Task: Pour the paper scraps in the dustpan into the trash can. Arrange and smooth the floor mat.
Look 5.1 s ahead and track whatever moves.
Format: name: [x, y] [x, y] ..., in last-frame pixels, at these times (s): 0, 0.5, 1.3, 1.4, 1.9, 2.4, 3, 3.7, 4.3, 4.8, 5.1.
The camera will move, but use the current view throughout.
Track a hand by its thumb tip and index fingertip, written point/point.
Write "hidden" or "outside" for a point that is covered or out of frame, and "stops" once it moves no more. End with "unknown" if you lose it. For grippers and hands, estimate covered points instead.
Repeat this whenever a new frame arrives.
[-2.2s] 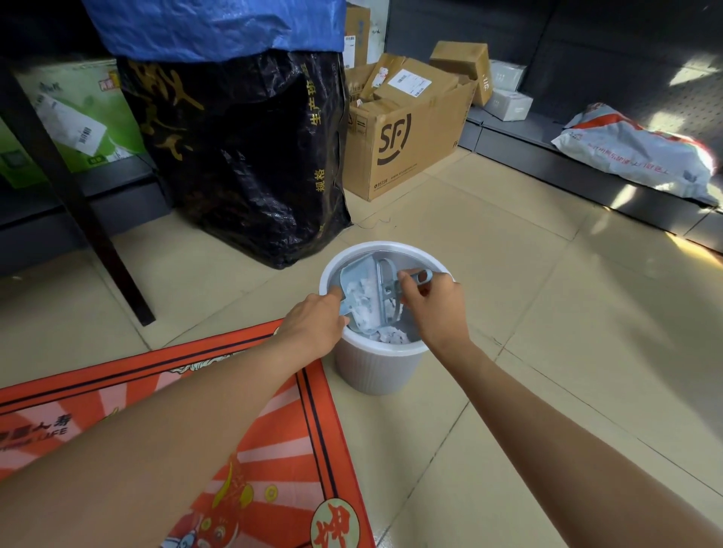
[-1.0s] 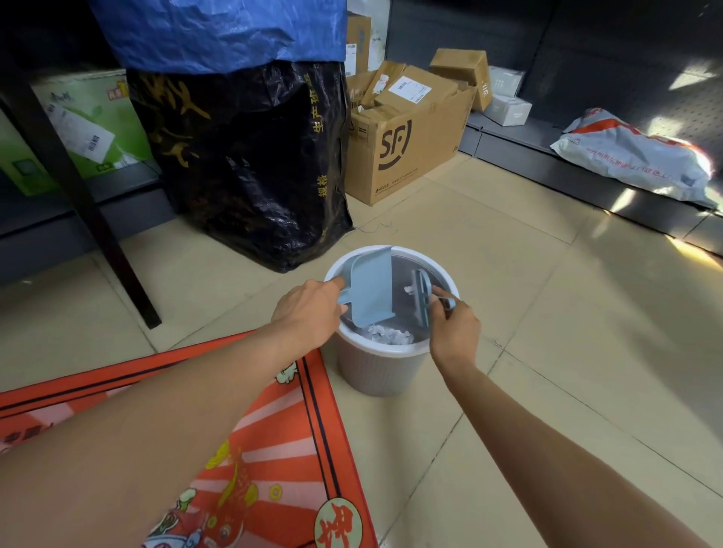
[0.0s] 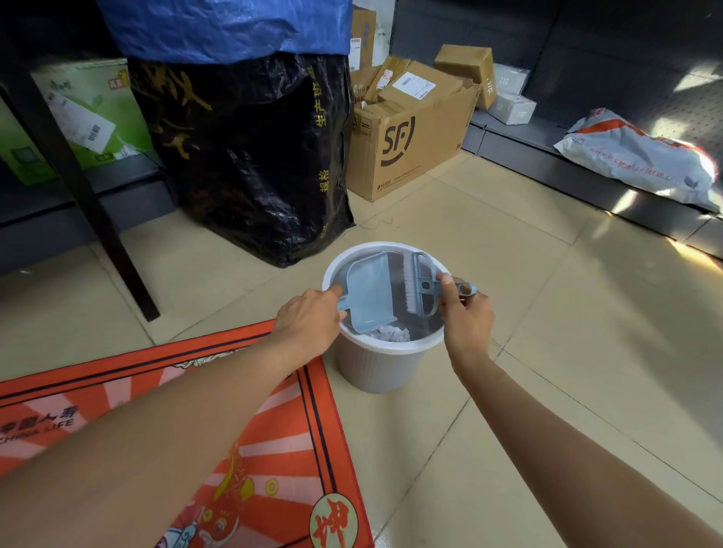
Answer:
small blue dustpan: [368, 294] [354, 287] [375, 297] [384, 301] [454, 418] [434, 468] [423, 476] [401, 531] [401, 531] hidden hidden
small blue hand brush: [425, 287] [358, 312] [386, 308] [398, 314] [470, 441] [439, 482] [427, 491] outside hidden hidden hidden
left hand: [338, 305]/[338, 293] [338, 311]/[336, 297] [378, 328]/[369, 334] [387, 333]/[376, 341] [452, 451]/[429, 437] [427, 496]/[408, 510] [415, 517]/[406, 511] [327, 429]/[319, 448] outside outside outside
right hand: [447, 275]/[439, 300] [369, 325]/[364, 302] [398, 352]/[382, 314] [405, 351]/[389, 319] [470, 474]/[448, 439] [445, 514]/[430, 490] [433, 520]/[421, 498] [349, 453]/[344, 451] outside outside outside

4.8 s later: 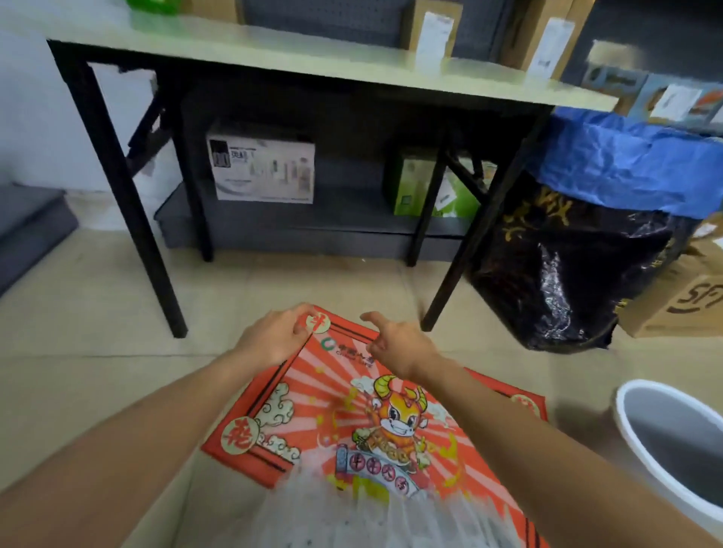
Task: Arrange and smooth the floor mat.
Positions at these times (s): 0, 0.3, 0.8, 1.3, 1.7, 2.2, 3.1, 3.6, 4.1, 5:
red cartoon ox floor mat: [394, 431] [394, 431] [394, 431] [393, 429] [378, 428] [345, 433] [309, 428] [316, 429] [315, 434] [312, 414]
left hand: [307, 326]/[319, 314] [287, 341]/[295, 318] [279, 388]/[275, 365] [289, 394]/[279, 376] [270, 409]/[256, 386] [229, 435]/[214, 412] [185, 457]/[164, 436] [215, 428]/[204, 409] [241, 419]/[235, 403] [186, 369]/[180, 360]
right hand: [366, 342]/[361, 313] [332, 353]/[328, 325] [310, 389]/[314, 365] [302, 388]/[322, 364] [279, 394]/[301, 371] [241, 418]/[259, 387] [196, 436]/[213, 401] [246, 396]/[262, 371] [288, 375]/[306, 355] [191, 369]/[188, 356]

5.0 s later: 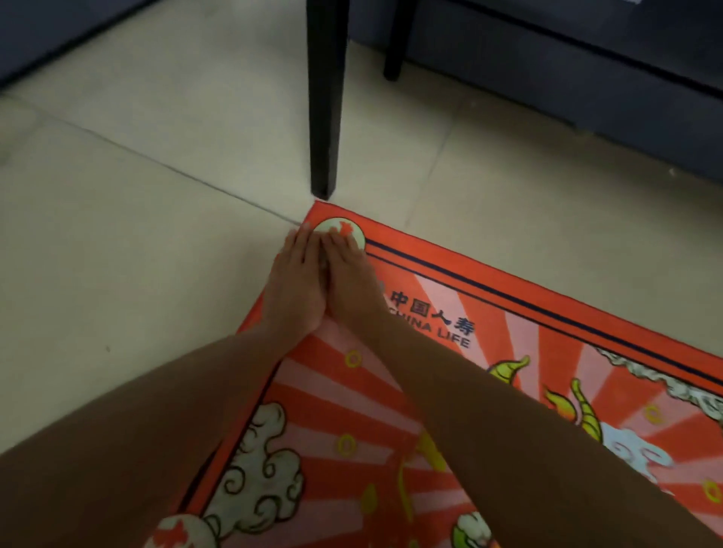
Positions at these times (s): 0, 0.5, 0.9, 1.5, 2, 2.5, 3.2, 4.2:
red cartoon ox floor mat: [565, 508] [554, 472] [558, 471] [545, 487] [523, 521] [521, 538] [544, 547] [528, 498]
left hand: [319, 261]/[311, 237] [324, 251]/[318, 216] [324, 248]/[318, 215] [314, 294]/[306, 255] [245, 435]/[240, 378] [237, 453]/[230, 394] outside/[191, 473] [471, 386]/[463, 336]
right hand: [326, 265]/[325, 236] [326, 236]/[330, 203] [326, 238]/[330, 202] [322, 271]/[324, 232] [305, 278]/[322, 233] [258, 360]/[271, 309] [290, 447]/[293, 373] [517, 351]/[525, 310]

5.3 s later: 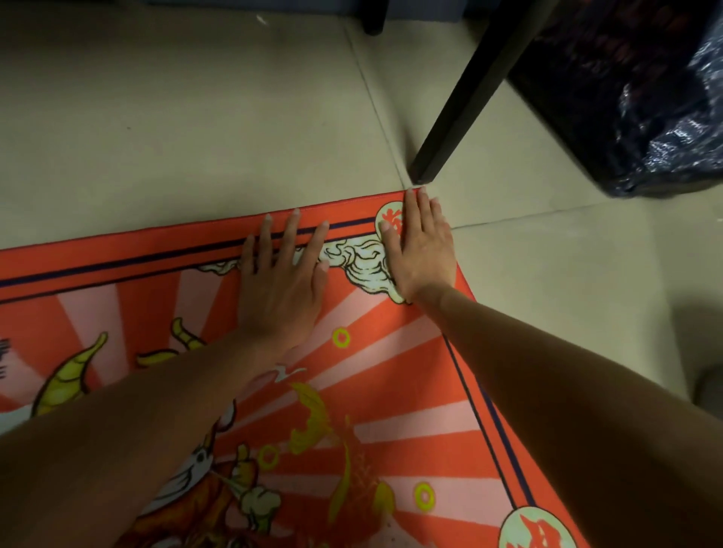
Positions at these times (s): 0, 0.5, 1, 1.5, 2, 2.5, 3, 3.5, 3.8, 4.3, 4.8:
red cartoon ox floor mat: [175, 480] [172, 484] [183, 454] [180, 454] [181, 451] [181, 450] [182, 450] [172, 459] [167, 490] [175, 512] [169, 512]
left hand: [318, 261]/[318, 223] [329, 262]/[325, 221] [382, 244]/[375, 211] [389, 248]/[378, 207] [390, 247]/[378, 206] [391, 247]/[378, 206] [392, 247]/[377, 206] [418, 296]/[406, 250] [435, 341]/[424, 292] [441, 343]/[426, 294] [483, 447]/[467, 385]
right hand: [387, 221]/[411, 189] [390, 216]/[407, 183] [390, 220]/[402, 185] [390, 206]/[389, 171] [393, 211]/[391, 175] [393, 212]/[393, 175] [410, 248]/[420, 207] [435, 282]/[441, 239] [442, 287]/[444, 245] [480, 404]/[481, 352] [488, 422]/[488, 368]

